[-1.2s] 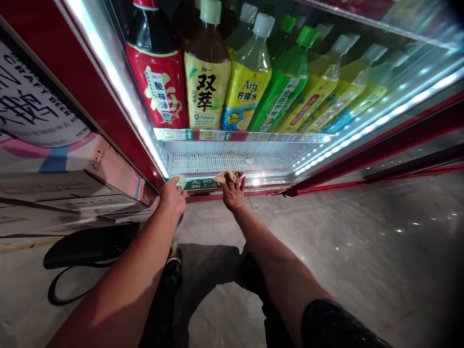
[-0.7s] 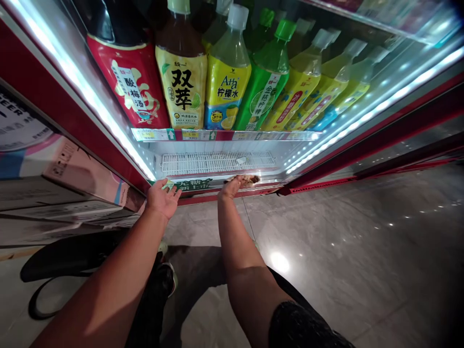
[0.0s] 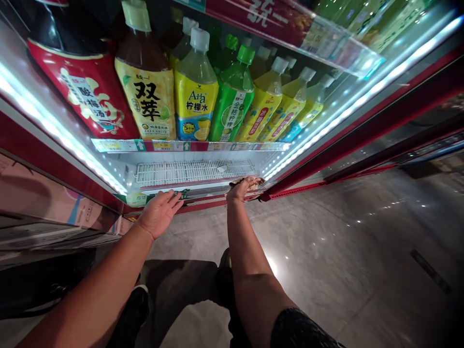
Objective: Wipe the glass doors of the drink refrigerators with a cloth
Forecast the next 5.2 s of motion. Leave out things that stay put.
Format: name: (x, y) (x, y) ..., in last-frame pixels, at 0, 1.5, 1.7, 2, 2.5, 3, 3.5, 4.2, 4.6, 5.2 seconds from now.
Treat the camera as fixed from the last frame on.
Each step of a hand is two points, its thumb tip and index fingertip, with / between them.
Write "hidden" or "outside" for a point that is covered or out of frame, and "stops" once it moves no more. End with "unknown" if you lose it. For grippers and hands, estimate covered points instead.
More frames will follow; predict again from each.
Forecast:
beige cleaning cloth: (250, 184) (287, 175) (297, 171) (293, 173) (297, 167) (277, 170) (255, 173) (234, 186) (216, 186) (203, 180)
left hand: (174, 192)/(169, 193) (198, 204)/(193, 188) (199, 204)/(194, 189) (200, 204)/(195, 188) (193, 199)/(199, 184) (192, 196)/(201, 184) (190, 197)/(201, 186) (181, 202)/(197, 188) (166, 206)/(178, 188) (161, 206)/(174, 190)
right hand: (249, 179)/(257, 178) (285, 172)/(288, 165) (294, 168)/(302, 162) (296, 167)/(303, 164) (298, 164)/(306, 160) (272, 171)/(274, 160) (248, 175)/(260, 167) (216, 186)/(225, 178) (198, 194)/(199, 187) (184, 197)/(182, 189)

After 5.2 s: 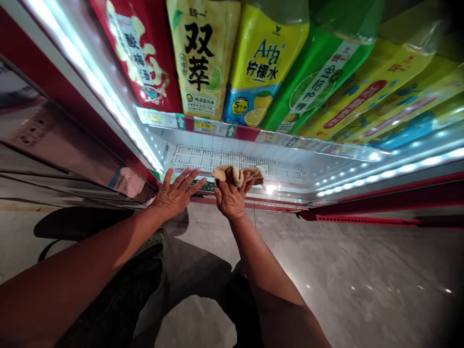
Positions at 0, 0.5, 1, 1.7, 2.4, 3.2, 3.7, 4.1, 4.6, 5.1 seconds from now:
beige cleaning cloth: (237, 176) (217, 164) (193, 156) (172, 164) (92, 83) (129, 94) (182, 125) (208, 144) (233, 152) (271, 157)
left hand: (188, 192)/(204, 180) (176, 189)/(185, 172) (168, 190)/(163, 164) (156, 186)/(118, 152) (130, 172)/(70, 133) (122, 160)/(40, 106) (143, 162)/(78, 107) (165, 170)/(123, 123) (173, 171)/(144, 128) (179, 172)/(168, 134)
right hand: (213, 189)/(213, 180) (208, 183)/(195, 178) (183, 177)/(171, 176) (168, 182)/(160, 179) (106, 130)/(84, 124) (130, 133)/(115, 124) (174, 154)/(159, 147) (202, 168)/(188, 164) (221, 172)/(215, 168) (244, 171)/(243, 166)

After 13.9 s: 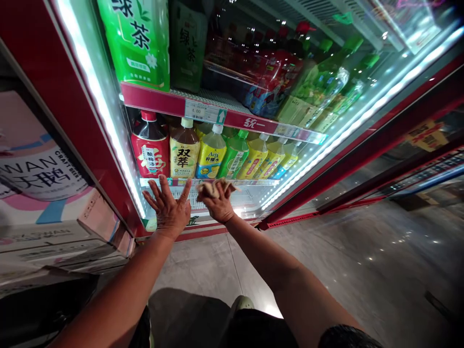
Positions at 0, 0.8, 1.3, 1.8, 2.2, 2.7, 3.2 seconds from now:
beige cleaning cloth: (214, 189) (192, 176) (172, 180) (141, 171) (118, 159) (146, 168) (178, 173)
left hand: (188, 200)/(190, 179) (169, 201)/(160, 175) (152, 202)/(142, 174) (133, 199)/(113, 176) (115, 194)/(63, 172) (118, 188)/(77, 161) (151, 189)/(135, 155)
right hand: (208, 198)/(201, 193) (184, 194)/(173, 190) (162, 198)/(152, 196) (133, 193)/(120, 189) (112, 183)/(94, 175) (140, 185)/(121, 184) (176, 185)/(157, 183)

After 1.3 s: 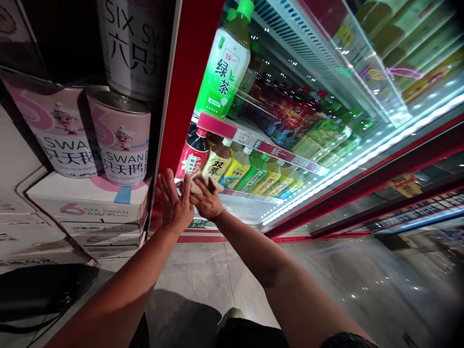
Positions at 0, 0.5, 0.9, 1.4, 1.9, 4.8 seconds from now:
beige cleaning cloth: (203, 185) (186, 173) (177, 162) (193, 172) (214, 180) hidden
left hand: (188, 200)/(188, 176) (183, 195)/(183, 175) (175, 189)/(162, 168) (178, 185)/(172, 162) (190, 189)/(191, 161) (214, 199)/(208, 173)
right hand: (193, 198)/(184, 195) (177, 190)/(167, 185) (170, 180)/(158, 171) (187, 185)/(173, 181) (211, 190)/(198, 186) unknown

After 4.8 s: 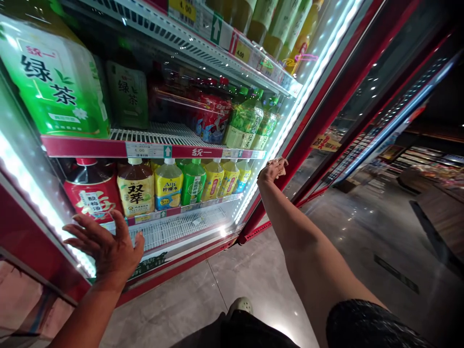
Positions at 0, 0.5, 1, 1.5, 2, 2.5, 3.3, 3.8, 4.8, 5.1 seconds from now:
beige cleaning cloth: hidden hidden hidden (266, 160) (255, 165) (247, 175) (192, 181) (175, 181) (107, 181) (89, 186)
left hand: (145, 233)/(113, 208) (146, 225)/(116, 199) (152, 193)/(125, 158) (156, 191)/(133, 159) (157, 191)/(134, 160) (159, 194)/(143, 160) (155, 208)/(142, 163) (148, 207)/(139, 167) (44, 220)/outside (6, 220)/outside

